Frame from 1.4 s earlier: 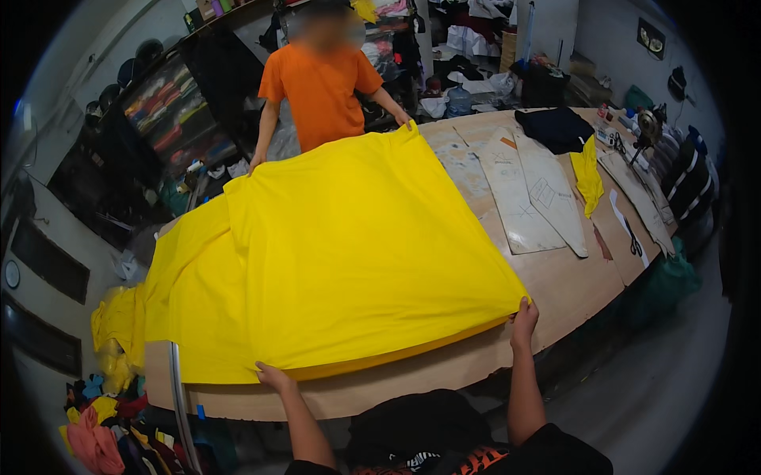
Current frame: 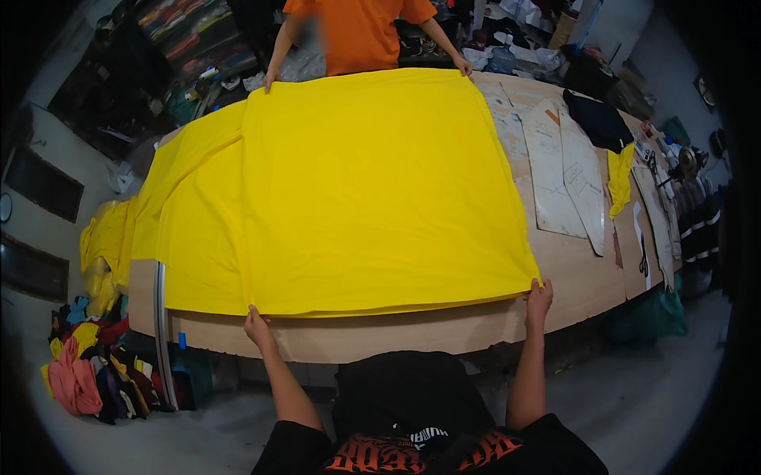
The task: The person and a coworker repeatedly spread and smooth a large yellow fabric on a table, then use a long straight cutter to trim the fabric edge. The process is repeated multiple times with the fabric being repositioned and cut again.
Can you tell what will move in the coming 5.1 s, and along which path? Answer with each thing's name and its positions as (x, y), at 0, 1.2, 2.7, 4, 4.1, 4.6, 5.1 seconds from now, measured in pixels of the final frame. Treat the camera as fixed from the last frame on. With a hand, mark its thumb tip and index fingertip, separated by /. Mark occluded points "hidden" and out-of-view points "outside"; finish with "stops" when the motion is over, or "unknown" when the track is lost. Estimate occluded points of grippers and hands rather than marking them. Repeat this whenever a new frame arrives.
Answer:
left hand: (249, 305)/(263, 311) (254, 306)/(265, 319) (489, 403)/(486, 408) (374, 336)/(375, 350) (373, 333)/(374, 349) (374, 329)/(378, 347) (225, 348)/(238, 348)
right hand: (536, 278)/(534, 282) (533, 284)/(530, 291) (448, 261)/(456, 240) (481, 209)/(488, 193) (483, 209)/(491, 192) (499, 207)/(515, 196) (544, 267)/(557, 258)

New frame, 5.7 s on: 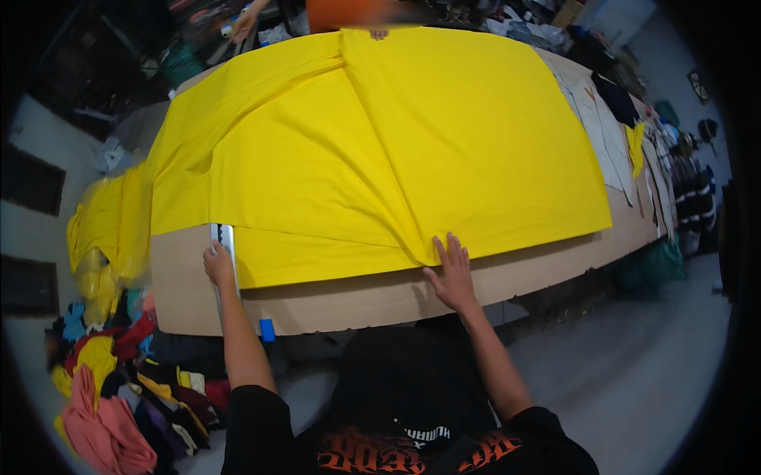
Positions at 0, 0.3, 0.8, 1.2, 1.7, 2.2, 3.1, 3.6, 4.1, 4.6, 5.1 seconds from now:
left hand: (215, 240)/(210, 250) (218, 216)/(224, 227) (193, 265)/(202, 267) (197, 274)/(210, 276) (198, 277)/(211, 282) (202, 282)/(210, 289) (224, 279)/(221, 275) unknown

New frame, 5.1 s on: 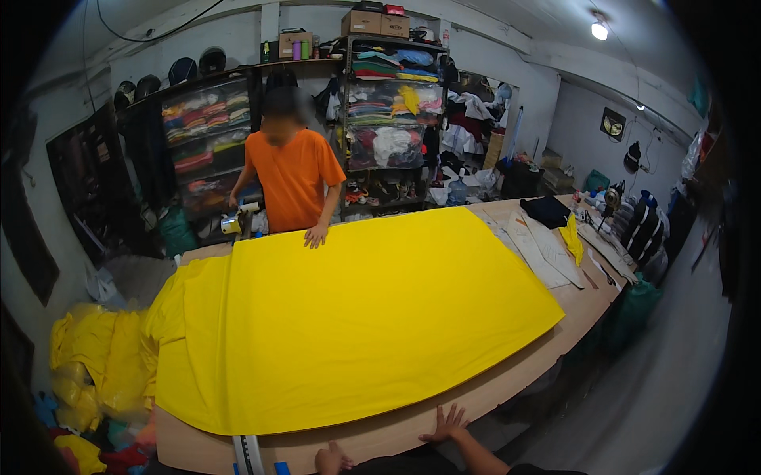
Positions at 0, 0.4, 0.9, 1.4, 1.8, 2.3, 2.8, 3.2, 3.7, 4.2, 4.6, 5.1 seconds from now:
large yellow fabric: (357, 318) (357, 318) (357, 318) (357, 318) (357, 318) (357, 318) (357, 318) (357, 318) (302, 336) (270, 333) (378, 300) (441, 285)
electric fabric cutter with blue handle: (235, 221) (235, 221) (228, 431) (236, 459) (224, 299) (229, 216) (229, 216) (229, 216) (229, 216) (229, 216) hidden hidden
left hand: (334, 441)/(346, 459) (315, 446)/(328, 452) (237, 463)/(234, 467) outside (289, 331)/(290, 319) outside outside outside (220, 421)/(217, 430) (255, 369)/(251, 357) (518, 323)/(520, 340) (437, 345)/(429, 347)
right hand: (417, 438)/(440, 407) (418, 439)/(443, 407) (424, 439)/(448, 404) (427, 441)/(449, 404) (429, 439)/(451, 400) (420, 375)/(415, 373) (268, 400)/(265, 379) (280, 426)/(270, 405) (491, 395)/(493, 382) (500, 372)/(498, 363) (524, 306)/(502, 317) (552, 301)/(546, 302)

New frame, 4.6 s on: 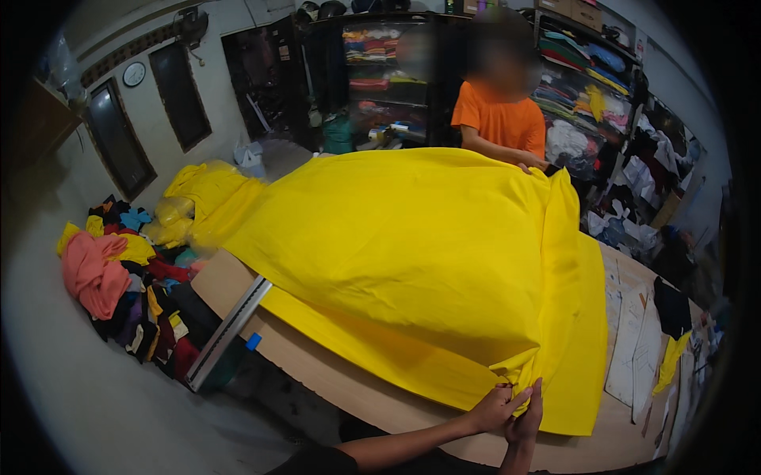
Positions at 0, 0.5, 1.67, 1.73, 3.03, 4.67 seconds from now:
large yellow fabric: (416, 261) (486, 294) (501, 312) (507, 310) (505, 322) (441, 304)
left hand: (527, 395)/(514, 414) (454, 350)/(452, 348) (443, 357)/(433, 346) (433, 352)/(423, 340) (365, 364)/(370, 373) (465, 373)/(464, 355)
right hand: (545, 382)/(520, 375) (591, 408)/(589, 403) (600, 404)/(596, 401) (602, 403)/(601, 398) (582, 423)/(582, 428) (546, 377)/(559, 365)

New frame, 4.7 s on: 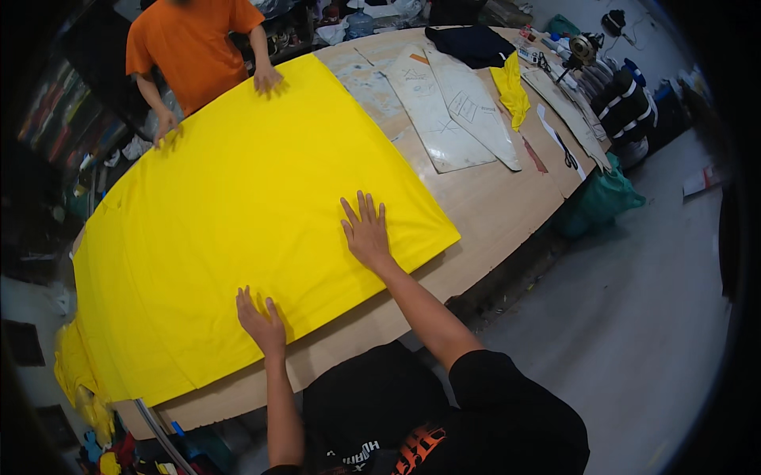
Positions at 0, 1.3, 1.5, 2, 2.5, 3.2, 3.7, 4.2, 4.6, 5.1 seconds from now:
large yellow fabric: (262, 226) (262, 226) (262, 226) (186, 264) (190, 263) (200, 259) (193, 267) (181, 268) (174, 269) (174, 271)
left hand: (265, 302)/(247, 291) (169, 376)/(167, 369) (146, 400)/(144, 400) (136, 379)/(149, 380) (126, 384)/(137, 383) (136, 389)/(148, 386) (136, 392)/(146, 391) stops
right hand: (348, 222)/(350, 199) (381, 346)/(390, 334) (298, 362)/(300, 349) (222, 370)/(210, 347) (239, 358)/(219, 337) (243, 359)/(223, 336) stops

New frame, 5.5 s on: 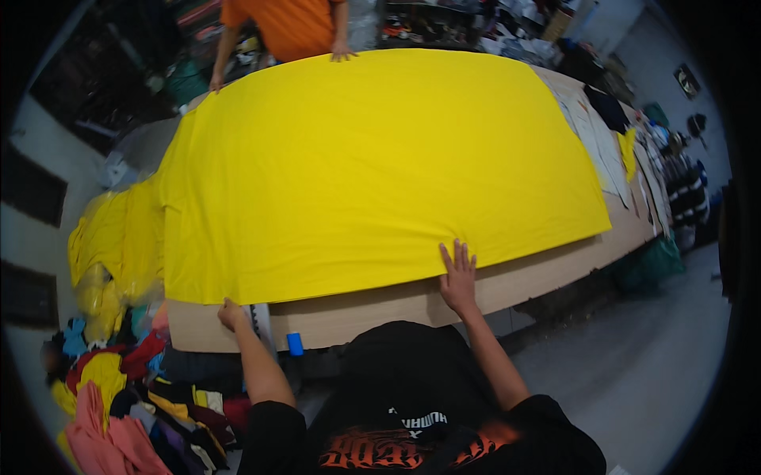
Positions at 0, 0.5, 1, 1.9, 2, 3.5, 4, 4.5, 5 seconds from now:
large yellow fabric: (375, 172) (399, 180) (380, 172) stops
electric fabric cutter with blue handle: (260, 42) (260, 42) (260, 42) (260, 42) (260, 42) (260, 42) (233, 290) (260, 370) (210, 150)
left hand: (224, 298)/(231, 304) (212, 300)/(213, 307) (280, 299)/(268, 293) (322, 286)/(331, 293) (321, 285)/(330, 293) (266, 314)/(271, 305) (250, 338)/(244, 335) (260, 413)/(257, 403) (271, 163)/(275, 153)
right hand: (446, 275)/(443, 245) (444, 280)/(444, 258) (447, 304)/(454, 284) (438, 304)/(446, 284) unknown

